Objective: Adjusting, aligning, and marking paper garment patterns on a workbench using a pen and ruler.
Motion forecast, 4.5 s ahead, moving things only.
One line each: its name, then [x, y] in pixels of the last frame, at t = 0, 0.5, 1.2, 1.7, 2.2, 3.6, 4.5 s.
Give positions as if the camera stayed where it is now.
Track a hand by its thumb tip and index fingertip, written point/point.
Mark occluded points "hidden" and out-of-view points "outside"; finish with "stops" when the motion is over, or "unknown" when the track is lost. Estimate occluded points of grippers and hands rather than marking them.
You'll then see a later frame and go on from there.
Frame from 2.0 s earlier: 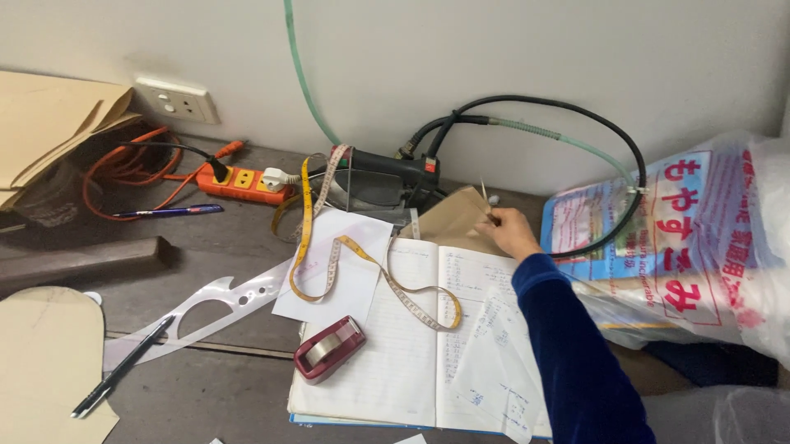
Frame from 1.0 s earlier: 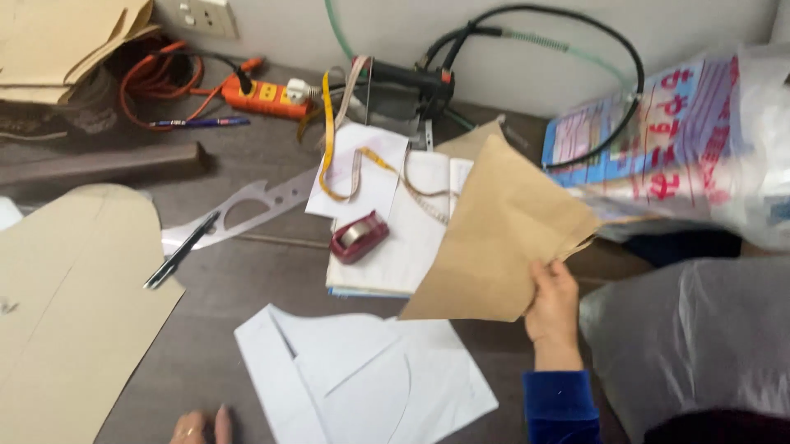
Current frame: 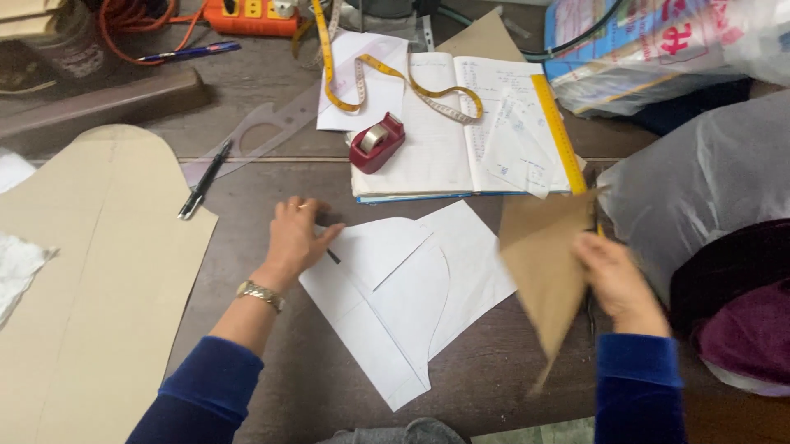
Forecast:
small brown kraft paper piece: [546, 271] [481, 282] [510, 253] [520, 243] [498, 255] [548, 259] [570, 218]
white paper sheet: [467, 265] [467, 265] [467, 265] [467, 265] [467, 265] [490, 300] [498, 127]
left hand: [338, 229]/[323, 210] [364, 252]/[348, 225] [439, 307]/[436, 279] [430, 300]/[422, 295] [416, 297]/[414, 289] [391, 251]/[379, 228] [292, 285]/[264, 271]
right hand: [574, 239]/[571, 237] [508, 261]/[513, 264] [539, 231]/[542, 231] [554, 221]/[559, 217] [524, 236]/[525, 222] [575, 232]/[568, 218] [573, 186]/[581, 193]

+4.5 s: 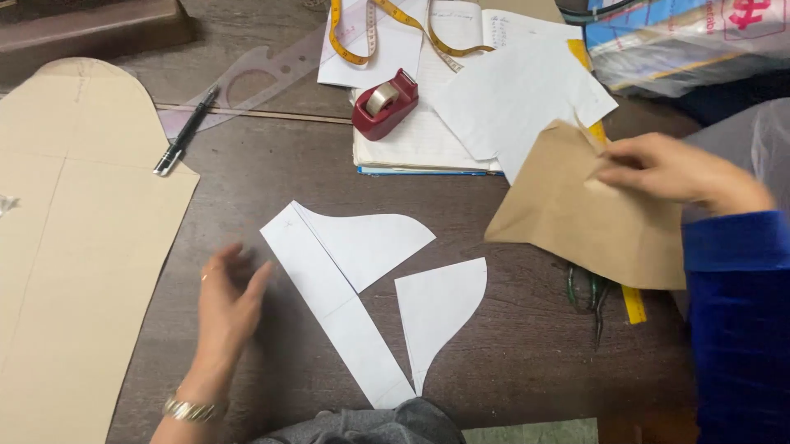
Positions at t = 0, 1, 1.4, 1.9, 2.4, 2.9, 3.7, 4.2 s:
small brown kraft paper piece: [590, 212] [513, 269] [474, 276] [482, 259] [485, 256] [488, 283] [485, 277] [486, 295]
white slit sleeve-cap pattern: [368, 294] [385, 285] [379, 281] [394, 279] [399, 277] [383, 291] [381, 287] [380, 294]
small torn brown paper strip: hidden [467, 195] [414, 204] [421, 206] hidden hidden hidden hidden
left hand: [269, 265]/[240, 246] [360, 284]/[342, 266] [351, 269]/[337, 249] [368, 265]/[362, 244] [381, 252]/[357, 227] [369, 266]/[361, 254] [367, 256]/[361, 248] [365, 259]/[362, 251]
right hand: [599, 176]/[606, 184] [486, 226]/[484, 228] [442, 210]/[431, 195] [490, 288]/[488, 283] [484, 287]/[481, 283] [430, 208]/[408, 202] [406, 204]/[387, 198] [405, 208]/[399, 209]

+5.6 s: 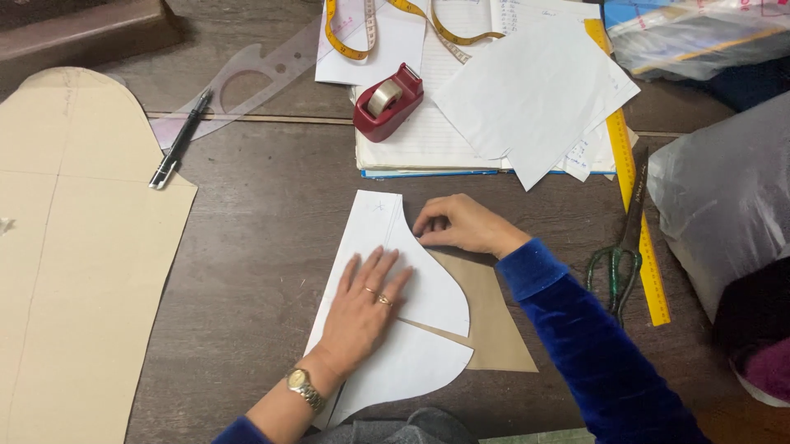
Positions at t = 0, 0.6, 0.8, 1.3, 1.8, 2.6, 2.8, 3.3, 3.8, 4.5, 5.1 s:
small brown kraft paper piece: [489, 314] [489, 314] [489, 314] [489, 314] [489, 314] [493, 326] [494, 334] [499, 359] [499, 359] [499, 359] [497, 366]
small torn brown paper strip: hidden hidden hidden [428, 107] [459, 76] stops
left hand: [401, 298]/[411, 269] [394, 301]/[418, 281] [397, 303]/[421, 284] [396, 304]/[419, 284] [398, 304]/[419, 286] [362, 304]/[362, 269] [310, 357]/[292, 328] [302, 391]/[292, 372] [315, 394]/[310, 376] [336, 399]/[317, 354] [341, 275]/[314, 250]
right hand: [417, 240]/[414, 232] [418, 240]/[417, 241] [417, 234]/[420, 237] [435, 99]/[443, 101] [536, 146]/[535, 136] [504, 335]/[509, 327] [487, 342]/[483, 345] [459, 365]/[469, 377] [472, 347]/[481, 350] [461, 309]/[475, 307] [495, 334]/[516, 313]

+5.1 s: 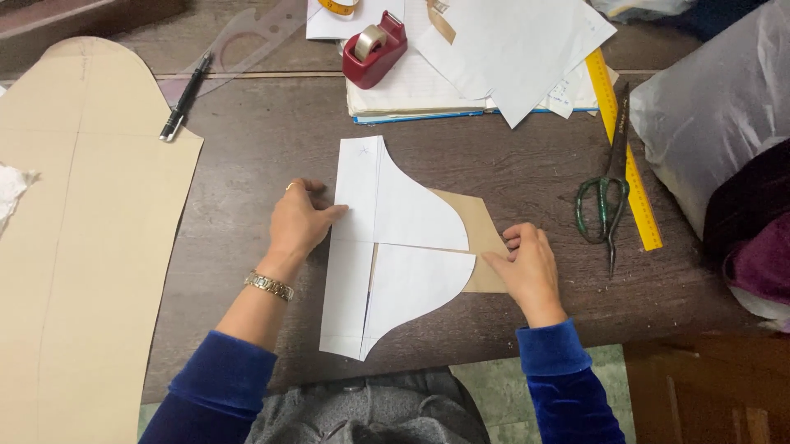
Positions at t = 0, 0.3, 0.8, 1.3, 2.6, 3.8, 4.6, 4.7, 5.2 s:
small brown kraft paper piece: [479, 234] [480, 237] [480, 240] [480, 233] [411, 171] [394, 156] [374, 139] stops
white slit sleeve-cap pattern: [385, 244] [387, 245] [388, 248] [389, 245] [364, 234] [367, 242] [375, 230] [377, 229] [370, 234]
left hand: [340, 208]/[315, 189] [336, 215]/[327, 204] [330, 217]/[326, 215] [341, 223]/[333, 220] [314, 244]/[314, 250] [339, 260]/[339, 265] [360, 269]/[360, 284] [362, 265]/[365, 280] [361, 273]/[358, 289]
right hand: [490, 258]/[509, 239] [487, 258]/[502, 247] [487, 255]/[504, 247] [486, 252]/[506, 240] [465, 225]/[465, 226] [426, 228]/[446, 200] [445, 205]/[451, 202] [447, 204]/[453, 203] [436, 214]/[441, 225]

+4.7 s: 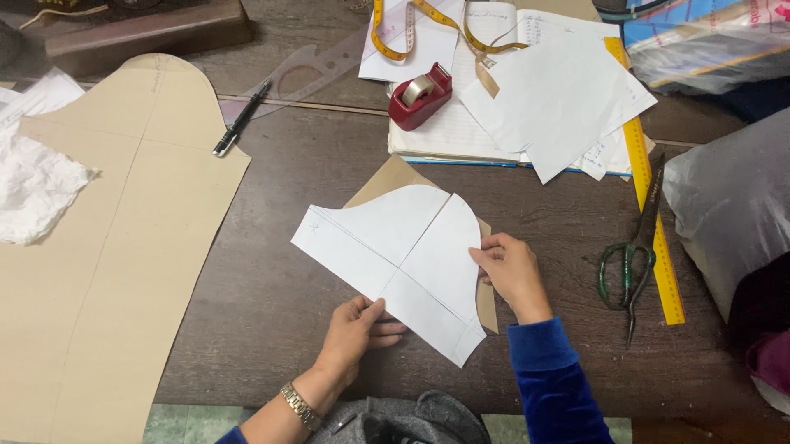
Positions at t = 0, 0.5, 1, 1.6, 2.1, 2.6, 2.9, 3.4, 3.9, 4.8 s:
small brown kraft paper piece: [413, 185] [413, 185] [413, 185] [421, 203] [420, 201] [367, 202] [426, 155] [507, 105] hidden hidden
white slit sleeve-cap pattern: [400, 265] [392, 270] [380, 273] [379, 271] [379, 268] [355, 277] [346, 283] [269, 294] stops
left hand: [381, 299]/[383, 314] [380, 307]/[375, 323] [359, 296]/[357, 294] [345, 289]/[347, 272] [346, 287]/[349, 267] [330, 301]/[330, 283] [322, 313]/[320, 300] [271, 321]/[274, 317] [110, 334]/[121, 325] outside
right hand: [472, 251]/[477, 250] [460, 259]/[464, 271] [470, 245]/[469, 251] [465, 243]/[474, 233] [466, 243]/[475, 233] [442, 226]/[440, 225] [501, 153]/[503, 146] [543, 96]/[549, 92] [172, 120]/[178, 126] outside

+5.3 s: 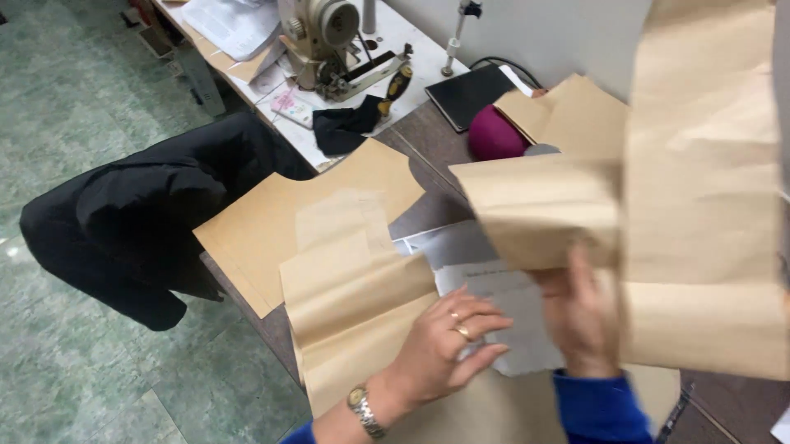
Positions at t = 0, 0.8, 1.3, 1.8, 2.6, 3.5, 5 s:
large L-shaped kraft paper offcut: [679, 210] outside outside outside outside outside outside
left hand: [506, 344]/[506, 322] outside outside outside outside outside outside
right hand: [578, 251]/[560, 226] outside outside outside outside outside outside

